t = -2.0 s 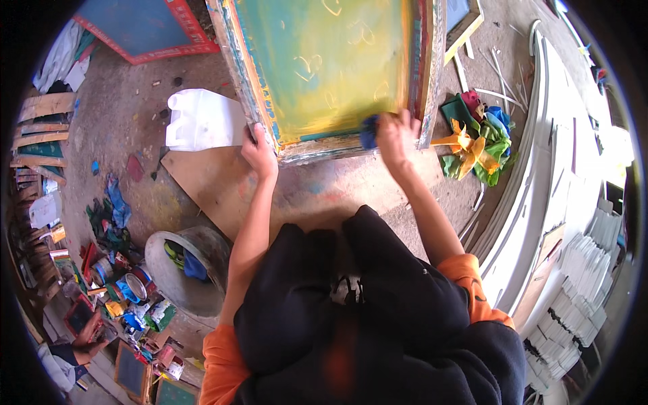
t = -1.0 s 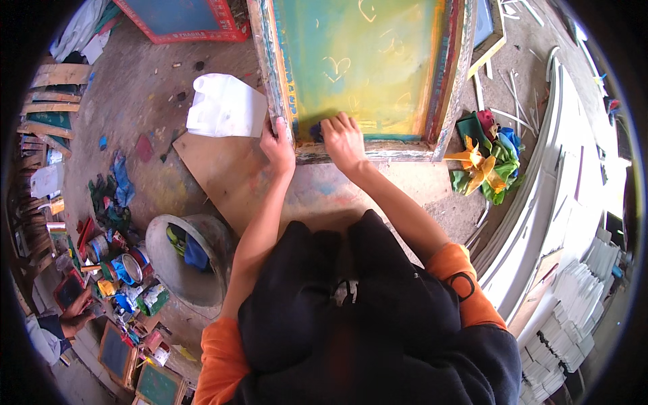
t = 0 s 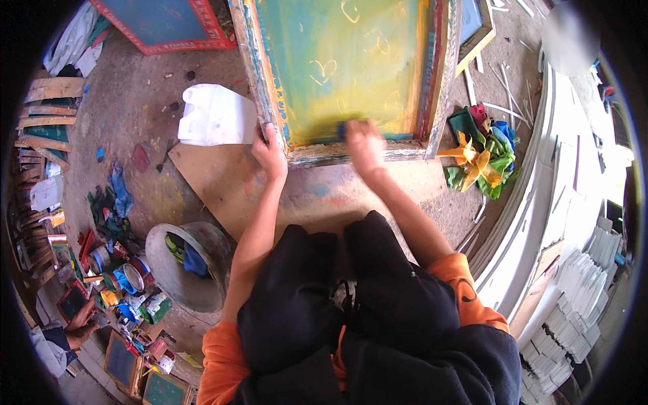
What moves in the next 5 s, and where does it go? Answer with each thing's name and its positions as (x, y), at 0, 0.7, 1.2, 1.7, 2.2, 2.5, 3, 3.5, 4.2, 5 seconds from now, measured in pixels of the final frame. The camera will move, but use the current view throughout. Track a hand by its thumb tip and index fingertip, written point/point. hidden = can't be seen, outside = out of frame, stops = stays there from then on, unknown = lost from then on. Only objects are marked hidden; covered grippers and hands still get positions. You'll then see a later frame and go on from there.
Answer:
blue cleaning rag: (344, 132) (396, 137) (512, 93) (385, 103) (378, 95) (299, 85) (279, 71) (304, 56) (352, 70) (351, 72)
white plastic jug: (217, 115) (217, 115) (217, 115) (217, 115) (217, 115) (217, 115) (230, 104) (205, 107) (175, 112) (151, 122)
wooden printing screen with green-yellow mesh: (346, 61) (339, 50) (351, 42) stops
left hand: (267, 124)/(268, 123) (276, 130)/(257, 128) (492, 91)/outside (372, 89)/(357, 67) (349, 128)/(352, 98) (207, 137)/(169, 115) (241, 119)/(200, 114) (208, 129)/(164, 107) (250, 97)/(263, 67) (220, 92)/(223, 63)
right hand: (353, 134)/(352, 129) (414, 128)/(417, 122) (526, 44)/(534, 3) (448, 86)/(442, 74) (382, 73)/(363, 71) (293, 73)/(295, 76) (282, 69)/(287, 62) (319, 57)/(316, 36) (379, 72)/(360, 42) (375, 73)/(359, 39)

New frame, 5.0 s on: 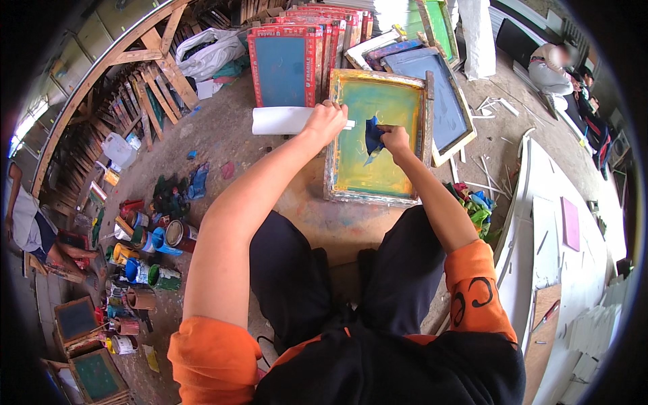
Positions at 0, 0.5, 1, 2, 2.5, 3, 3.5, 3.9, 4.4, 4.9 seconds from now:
blue cleaning rag: (374, 139) (368, 139) (362, 135) (358, 168) (364, 178) (359, 172) (352, 165) (344, 184) (344, 186) (358, 168)
white plastic jug: (296, 120) (297, 121) (295, 139) (292, 171) stops
wooden printing screen with green-yellow mesh: (379, 137) (379, 137) (379, 137) (382, 142) (383, 153) (385, 151) stops
left hand: (329, 120)/(334, 110) (331, 123)/(337, 113) (331, 133)/(332, 122) (333, 182)/(321, 171) (326, 178)/(328, 183) (328, 179)/(329, 183) (328, 177)/(330, 182) (328, 178)/(329, 182) (328, 179)/(329, 182) (336, 172)/(332, 176)
right hand: (383, 139)/(378, 125) (380, 140)/(375, 126) (372, 137)/(366, 126) (355, 184)/(344, 176) (369, 194)/(355, 190) (361, 187)/(344, 186) (356, 175)/(350, 168) (346, 191)/(342, 188) (348, 187)/(343, 183) (358, 166)/(355, 161)

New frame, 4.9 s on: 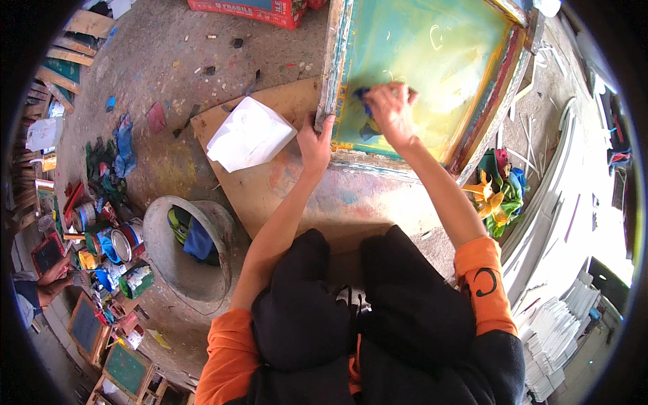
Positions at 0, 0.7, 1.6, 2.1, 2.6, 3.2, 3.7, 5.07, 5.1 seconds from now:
blue cleaning rag: (372, 109) (360, 142) (395, 148) (344, 144) (343, 143) (345, 146) (364, 142) (393, 152) (407, 153)
wooden printing screen with green-yellow mesh: (421, 77) (419, 79) (416, 79) (417, 81) (418, 81) (418, 79) (409, 82) (405, 83) (402, 82)
left hand: (333, 117)/(324, 117) (330, 115)/(322, 115) (328, 115)/(320, 114) (328, 115)/(322, 115) (324, 119)/(322, 116) (332, 119)/(323, 115) (331, 118)/(320, 116) (323, 119)/(311, 114) (321, 119)/(308, 113)
right hand: (372, 105)/(369, 98) (370, 144)/(361, 139) (396, 157)/(387, 149) (361, 149)/(353, 144) (355, 151)/(349, 147) (357, 150)/(349, 145) (383, 147)/(380, 143) (403, 159)/(398, 149) (415, 161)/(411, 150)

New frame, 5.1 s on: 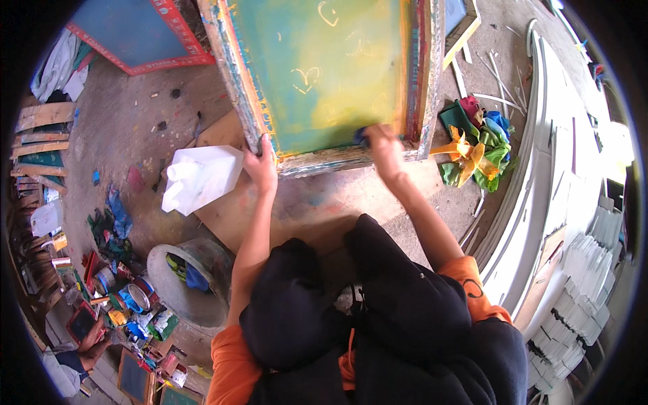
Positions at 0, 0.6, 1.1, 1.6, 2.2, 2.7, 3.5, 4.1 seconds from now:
blue cleaning rag: (362, 137) (365, 134) (387, 104) (365, 139) (378, 137) (286, 148) (239, 166) (226, 115)
wooden printing screen with green-yellow mesh: (332, 69) (329, 70) (330, 68) (333, 69) (338, 64) (347, 61) (336, 47) (336, 47)
left hand: (264, 135)/(254, 133) (263, 133)/(255, 130) (264, 135)/(252, 131) (267, 134)/(257, 131) (270, 132)/(264, 131) (265, 139)/(254, 133) (218, 157)/(206, 83) (155, 131)/(145, 104)
right hand: (374, 141)/(365, 133) (379, 130)/(372, 128) (397, 97)/(396, 94) (361, 149)/(355, 141) (390, 141)/(383, 137) (295, 153)/(288, 148) (358, 78)/(305, 81) (293, 78)/(295, 60)

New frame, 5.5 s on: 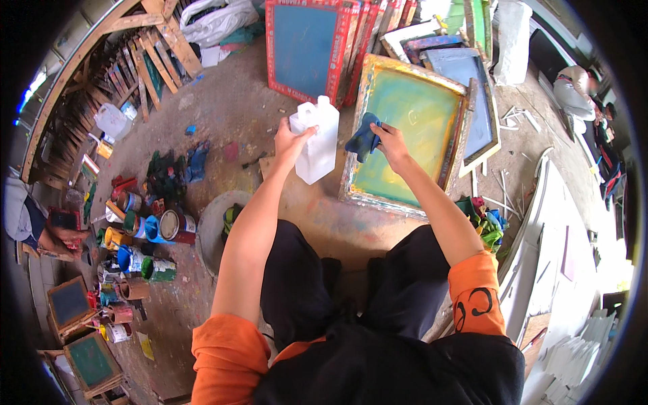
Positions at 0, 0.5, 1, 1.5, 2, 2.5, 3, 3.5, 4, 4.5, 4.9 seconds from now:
blue cleaning rag: (363, 138) (389, 133) (388, 133) (390, 136) (377, 139) (360, 160) (441, 145) (390, 174) (419, 145) (398, 174) (400, 163)
white plastic jug: (316, 140) (328, 124) (320, 95) (324, 103) (326, 133) (305, 164) stops
wooden printing screen with green-yellow mesh: (407, 137) (407, 137) (407, 137) (407, 137) (407, 137) (407, 137) (407, 137) (403, 149) stops
left hand: (316, 129)/(297, 119) (357, 133)/(359, 109) (360, 110)/(367, 103) (362, 112)/(369, 105) (329, 138)/(323, 114) (300, 161)/(283, 141) (368, 158)/(354, 138) (356, 155)/(346, 153) stops
right hand: (372, 126)/(368, 127) (398, 126)/(393, 121) (397, 129)/(394, 121) (401, 131)/(398, 124) (386, 133)/(381, 127) (371, 155)/(368, 150) (445, 148)/(443, 144) (383, 201)/(379, 188) (403, 169)/(403, 153) (389, 201)/(385, 187) (398, 182)/(395, 166)

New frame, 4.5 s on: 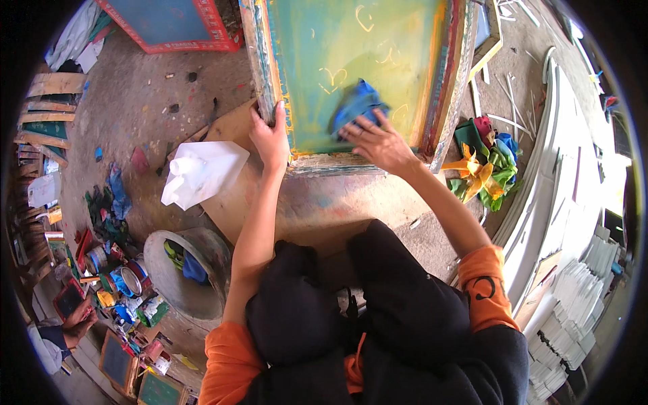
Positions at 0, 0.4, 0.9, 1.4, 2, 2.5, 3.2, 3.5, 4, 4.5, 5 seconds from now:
blue cleaning rag: (359, 108) (360, 91) (356, 107) (391, 49) (365, 57) (355, 59) (367, 13) (341, 93) (319, 105) (315, 42) (320, 24)
wooden printing screen with green-yellow mesh: (357, 67) (356, 64) (361, 64) (363, 63) (364, 56) (368, 52) (366, 54) (364, 53) (363, 51) (364, 49) (370, 49)
left hand: (280, 104)/(269, 103) (280, 103)/(267, 103) (285, 103)/(272, 103) (285, 103)/(270, 105) (283, 104)/(271, 104) (283, 104)/(270, 105) (284, 105)/(273, 105) (283, 105)/(271, 105) (267, 109)/(269, 102) stops
right hand: (355, 153)/(344, 134) (362, 119)/(353, 98) (369, 131)/(355, 115) (370, 84)/(366, 62) (347, 97)/(343, 73) (346, 103)/(335, 79) (351, 35)/(349, 12) (339, 121)/(329, 95) (321, 136)/(307, 115) (313, 72)/(301, 52) (315, 54)/(305, 36)

